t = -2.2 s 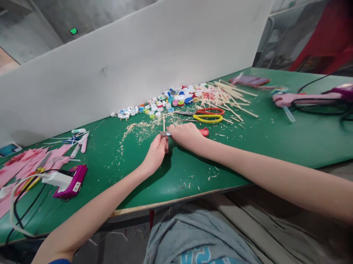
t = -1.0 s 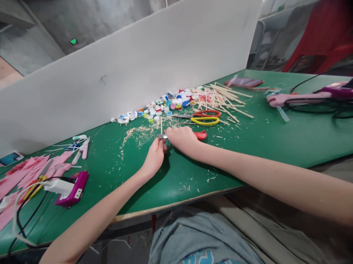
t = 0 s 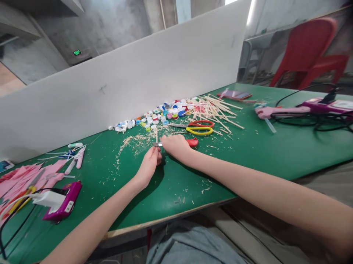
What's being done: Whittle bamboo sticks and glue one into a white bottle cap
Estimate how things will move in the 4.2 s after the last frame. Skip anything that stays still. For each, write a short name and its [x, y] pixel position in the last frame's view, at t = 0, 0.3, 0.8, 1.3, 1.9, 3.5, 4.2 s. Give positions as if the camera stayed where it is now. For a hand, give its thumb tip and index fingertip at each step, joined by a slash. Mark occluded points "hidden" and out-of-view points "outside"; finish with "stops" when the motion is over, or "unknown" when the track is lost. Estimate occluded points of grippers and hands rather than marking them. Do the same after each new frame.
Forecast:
thin bamboo stick: [157, 138] [156, 137] [157, 138] [156, 139] [167, 141] [156, 139] [161, 146]
red-handled utility knife: [159, 144] [159, 144] [159, 145] [159, 145] [179, 123] [161, 146] [170, 121]
left hand: [160, 147]/[159, 154] [160, 147]/[160, 151] [159, 147]/[161, 154] [157, 147]/[160, 152] [168, 153]/[171, 160] [161, 149]/[162, 158] [163, 157]/[167, 163]

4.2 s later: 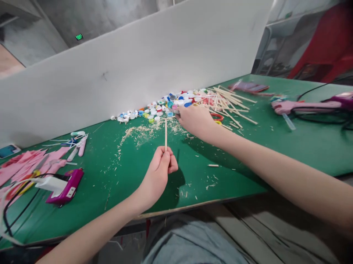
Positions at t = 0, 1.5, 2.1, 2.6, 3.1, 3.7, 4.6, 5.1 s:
thin bamboo stick: [166, 136] [152, 130] [151, 130] [155, 130] [155, 131] [156, 132] [157, 133] [159, 133]
red-handled utility knife: [176, 111] [163, 133] [160, 136] [160, 138] [160, 139] stops
left hand: [167, 149]/[171, 155] [156, 140]/[156, 140] [156, 133]/[156, 142] [158, 137]/[158, 146] unknown
right hand: [178, 111]/[182, 110] [165, 134]/[168, 132] [161, 141]/[163, 135] [160, 141]/[163, 136] [160, 143]/[164, 138] [159, 144]/[165, 139] [161, 145]/[166, 141] [162, 147]/[168, 143]

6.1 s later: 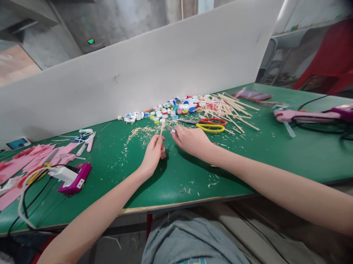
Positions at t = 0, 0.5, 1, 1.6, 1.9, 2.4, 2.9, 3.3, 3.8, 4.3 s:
thin bamboo stick: [162, 131] [163, 137] [165, 134] [164, 134] [164, 134] stops
red-handled utility knife: [173, 131] [169, 134] [168, 137] [166, 138] [167, 140] stops
left hand: [162, 136]/[164, 141] [166, 140]/[166, 139] [166, 142]/[165, 144] [170, 139]/[168, 145] [173, 141]/[168, 145] [176, 145]/[169, 147] [177, 146]/[169, 148] [175, 147]/[169, 148] [175, 147]/[169, 148] [173, 146]/[169, 148]
right hand: [173, 135]/[180, 132] [170, 137]/[175, 135] [168, 140]/[172, 138] [170, 144]/[172, 141] [171, 145]/[172, 142] [171, 148]/[173, 143] [172, 147]/[173, 141] [171, 146]/[173, 140] [171, 145]/[175, 139] [173, 144]/[176, 138]

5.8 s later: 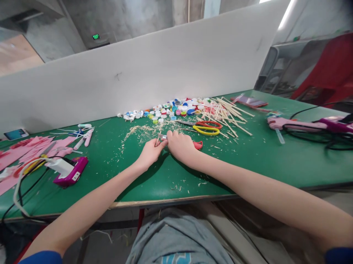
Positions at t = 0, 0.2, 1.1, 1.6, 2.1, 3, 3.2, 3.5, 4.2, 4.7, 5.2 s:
thin bamboo stick: [158, 140] [158, 140] [160, 137] [159, 137] [160, 137] [160, 139] [162, 137] [163, 135] [164, 136] [163, 136] [160, 136]
red-handled utility knife: [164, 137] [164, 137] [165, 133] [163, 139] [164, 140] [166, 136] [173, 129] [173, 129] [169, 132] [170, 130] [164, 133]
left hand: [168, 140]/[157, 147] [168, 140]/[157, 147] [165, 137]/[160, 145] [168, 140]/[163, 144] [168, 141]/[164, 145] [167, 141]/[157, 149] [167, 141]/[158, 150] [162, 139]/[162, 148] stops
right hand: [167, 143]/[171, 137] [167, 143]/[172, 137] [167, 140]/[173, 135] [166, 146]/[170, 140] [167, 148]/[171, 141] [168, 142]/[175, 137] [174, 136]/[182, 133] [174, 135]/[183, 132] [170, 136]/[176, 132] [170, 136]/[176, 132] [166, 138]/[172, 135]

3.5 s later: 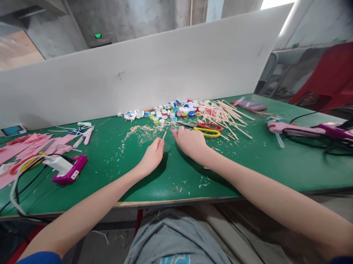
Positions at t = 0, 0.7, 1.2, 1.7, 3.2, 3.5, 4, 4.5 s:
thin bamboo stick: [164, 136] [165, 136] [164, 136] [161, 136] [160, 142] [160, 141] [161, 139] [163, 138]
red-handled utility knife: [174, 130] [170, 132] [171, 131] [165, 133] [167, 137] [167, 136] [166, 141] [165, 142]
left hand: [163, 140]/[163, 149] [164, 140]/[163, 148] [163, 140]/[163, 147] [163, 138]/[161, 145] [170, 144]/[159, 148] [170, 143]/[159, 148] [171, 144]/[165, 146] [172, 145]/[165, 147]
right hand: [175, 136]/[184, 133] [171, 137]/[177, 132] [171, 136]/[177, 132] [167, 139]/[173, 136] [167, 143]/[173, 139] [168, 142]/[174, 137] [167, 146]/[171, 143] [167, 148]/[170, 144]

